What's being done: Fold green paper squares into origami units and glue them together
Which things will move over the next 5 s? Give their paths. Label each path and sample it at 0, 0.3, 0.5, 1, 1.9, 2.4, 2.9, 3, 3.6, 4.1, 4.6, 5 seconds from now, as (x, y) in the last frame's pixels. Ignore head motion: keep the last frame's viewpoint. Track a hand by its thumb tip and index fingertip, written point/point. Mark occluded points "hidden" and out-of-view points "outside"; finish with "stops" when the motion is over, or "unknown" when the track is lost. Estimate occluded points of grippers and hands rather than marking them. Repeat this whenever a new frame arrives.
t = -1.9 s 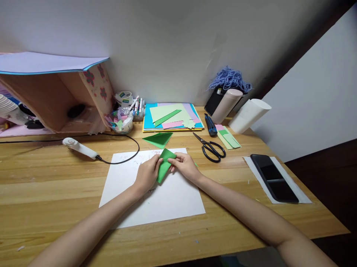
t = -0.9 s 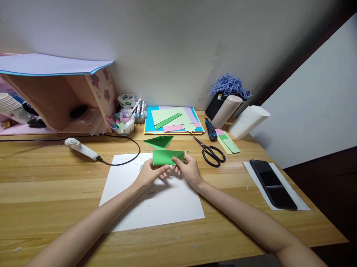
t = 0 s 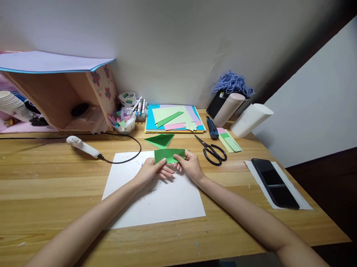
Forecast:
left hand: (168, 159)/(172, 167) (167, 159)/(173, 171) (166, 158)/(171, 166) (168, 160)/(169, 166) (168, 167)/(165, 169) (154, 150)/(154, 153) (159, 156)/(156, 156) (159, 157)/(156, 157) (160, 157)/(158, 158) (156, 153)/(159, 154) (161, 159)/(157, 159) (153, 152)/(156, 149)
right hand: (174, 155)/(176, 160) (174, 155)/(176, 158) (172, 161)/(175, 160) (172, 160)/(173, 161) (170, 164)/(170, 164) (174, 154)/(175, 157) (176, 154)/(174, 158) (176, 154)/(174, 158) (176, 154)/(175, 158) (176, 154)/(175, 153) (177, 153)/(181, 147) (172, 160)/(175, 150)

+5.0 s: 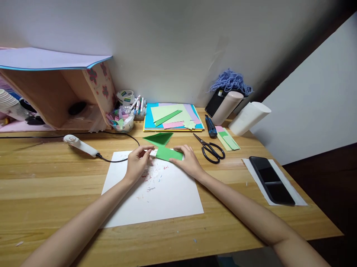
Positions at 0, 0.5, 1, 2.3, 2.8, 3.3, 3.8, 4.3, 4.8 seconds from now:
green origami paper square: (168, 154) (170, 159) (166, 156) (161, 160) (164, 157) (164, 157) (166, 159) (165, 162) (167, 167)
left hand: (151, 150)/(154, 147) (151, 151)/(151, 150) (164, 161)/(163, 147) (161, 158)/(163, 150) (163, 157)/(168, 157) (161, 158)/(164, 154) (166, 159)/(165, 158) (165, 159)/(163, 159) (166, 162)/(166, 164)
right hand: (171, 159)/(174, 149) (174, 156)/(176, 155) (169, 177)/(159, 165) (172, 165)/(164, 158) (171, 159)/(168, 159) (171, 158)/(170, 159) (174, 154)/(176, 147) (172, 157)/(173, 156) (172, 156)/(172, 157)

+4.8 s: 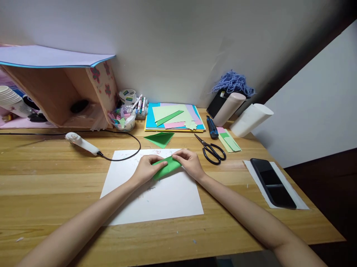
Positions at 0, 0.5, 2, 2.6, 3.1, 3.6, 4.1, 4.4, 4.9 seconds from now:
green origami paper square: (167, 167) (167, 165) (166, 160) (164, 159) (165, 160) (166, 165) (166, 164) (166, 165) (167, 158)
left hand: (167, 162)/(167, 163) (166, 160)/(165, 164) (161, 156)/(162, 163) (159, 155)/(160, 159) (161, 156)/(164, 158) (165, 159)/(165, 166) (166, 161)/(163, 165) (167, 162)/(164, 165) (170, 162)/(165, 160)
right hand: (173, 156)/(173, 157) (174, 156)/(174, 156) (171, 156)/(171, 158) (169, 157)/(168, 162) (174, 151)/(172, 161) (170, 158)/(175, 161) (170, 158)/(172, 159) (169, 162)/(169, 161) (173, 157)/(173, 157)

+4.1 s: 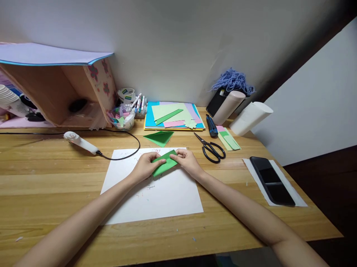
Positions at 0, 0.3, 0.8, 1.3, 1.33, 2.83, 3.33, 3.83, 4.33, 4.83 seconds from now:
green origami paper square: (165, 162) (165, 164) (166, 157) (166, 158) (166, 158) (166, 156) (174, 148) (174, 147) (170, 151) (166, 149)
right hand: (170, 156)/(172, 158) (168, 161)/(168, 160) (172, 155)/(173, 155) (171, 157)/(172, 157) (171, 157)/(172, 157) (172, 156)/(174, 157) (179, 147)/(180, 147) (180, 147)/(180, 147) (176, 150)/(178, 152) (175, 152)/(176, 156)

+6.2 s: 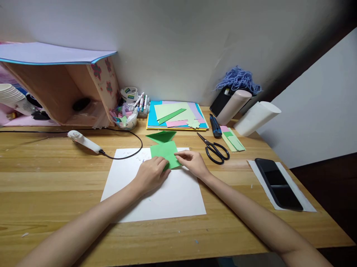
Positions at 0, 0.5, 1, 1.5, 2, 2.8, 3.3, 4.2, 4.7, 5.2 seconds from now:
green origami paper square: (166, 155) (164, 154) (165, 153) (164, 153) (165, 153) (164, 154) (164, 154) (165, 153) (168, 168) (171, 162)
left hand: (169, 170)/(168, 166) (170, 169)/(168, 160) (164, 160)/(161, 163) (163, 160)/(158, 162) (163, 160)/(157, 161) (159, 163)/(152, 161) (159, 164)/(152, 161) (165, 163)/(166, 165) (164, 154)/(164, 159) (167, 164)/(168, 155)
right hand: (176, 158)/(174, 155) (179, 163)/(176, 163) (177, 156)/(176, 157) (174, 155)/(175, 155) (174, 154)/(176, 155) (175, 153)/(174, 154) (172, 165)/(169, 167) (176, 161)/(173, 162) (175, 153)/(176, 156) (176, 154)/(176, 151)

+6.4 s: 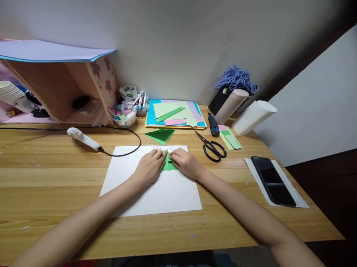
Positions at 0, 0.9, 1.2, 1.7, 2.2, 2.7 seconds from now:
left hand: (166, 162)/(168, 151) (168, 162)/(169, 152) (168, 162)/(168, 152) (167, 163)/(167, 153) (160, 156)/(158, 152) (161, 155)/(159, 154)
right hand: (173, 159)/(170, 161) (172, 160)/(171, 162) (174, 160)/(178, 164) (175, 157)/(172, 155) (173, 158)/(168, 153) (173, 159)/(167, 156)

